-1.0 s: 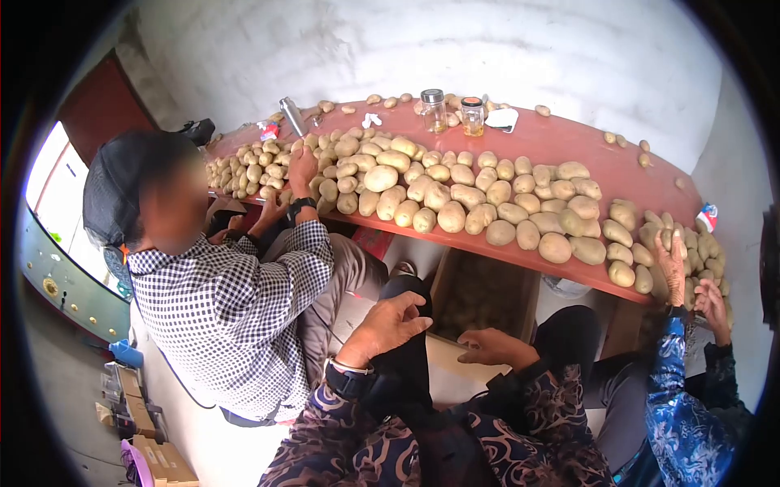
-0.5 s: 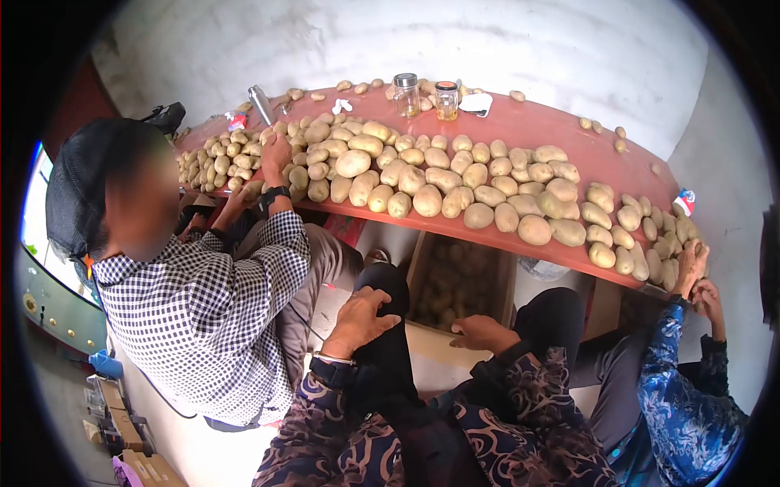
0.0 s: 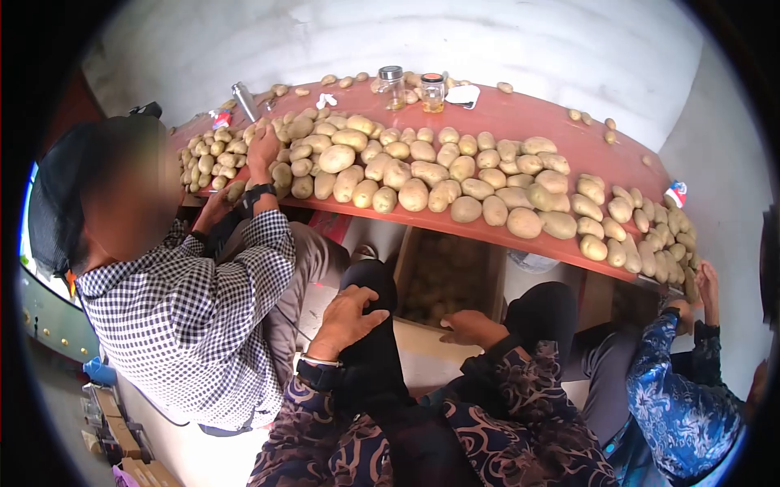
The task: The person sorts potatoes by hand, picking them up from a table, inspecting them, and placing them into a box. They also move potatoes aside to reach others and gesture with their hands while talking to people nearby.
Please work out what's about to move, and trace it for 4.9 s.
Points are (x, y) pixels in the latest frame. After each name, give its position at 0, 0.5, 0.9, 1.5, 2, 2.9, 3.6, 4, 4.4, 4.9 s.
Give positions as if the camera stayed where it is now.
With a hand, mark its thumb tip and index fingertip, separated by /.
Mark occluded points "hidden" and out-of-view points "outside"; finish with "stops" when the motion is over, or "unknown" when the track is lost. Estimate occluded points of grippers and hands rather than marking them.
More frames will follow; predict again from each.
greenish-yellow oval potato: (541, 196) (541, 196) (541, 196) (541, 196) (541, 196) (466, 255) hidden hidden hidden hidden
left hand: (387, 316)/(377, 299) (390, 310)/(379, 295) (399, 310)/(385, 299) (419, 305)/(408, 293) (515, 218)/(507, 202) (468, 263)/(466, 247) (460, 278)/(451, 266) (442, 265)/(434, 247) (444, 272)/(434, 239) (525, 251)/(510, 199)
right hand: (445, 343)/(446, 325) (450, 346)/(457, 331) (450, 341)/(454, 326) (453, 279)/(462, 276) (457, 309)/(459, 297) (482, 286)/(488, 280) (470, 285)/(475, 274) (466, 286)/(469, 273) (469, 282)/(467, 260) (547, 259)/(546, 212)

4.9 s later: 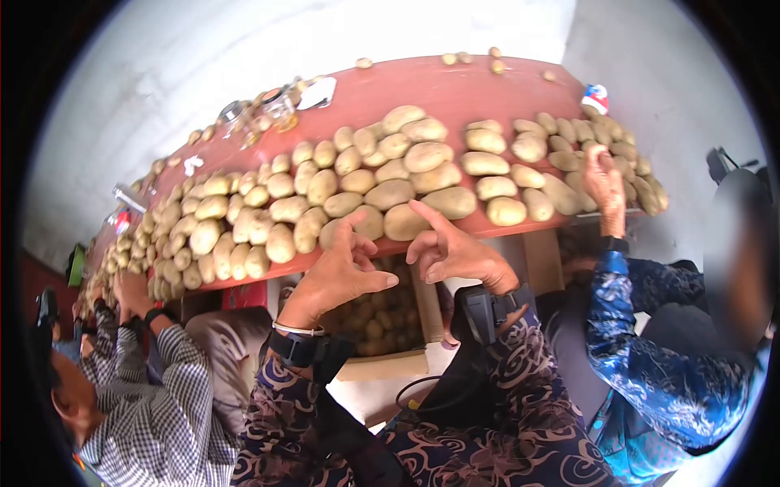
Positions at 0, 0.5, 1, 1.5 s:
left hand: (391, 280)/(360, 217) (437, 280)/(410, 199) (455, 284)/(428, 200) (449, 277)/(417, 196)
right hand: (424, 278)/(414, 208) (471, 286)/(461, 201) stops

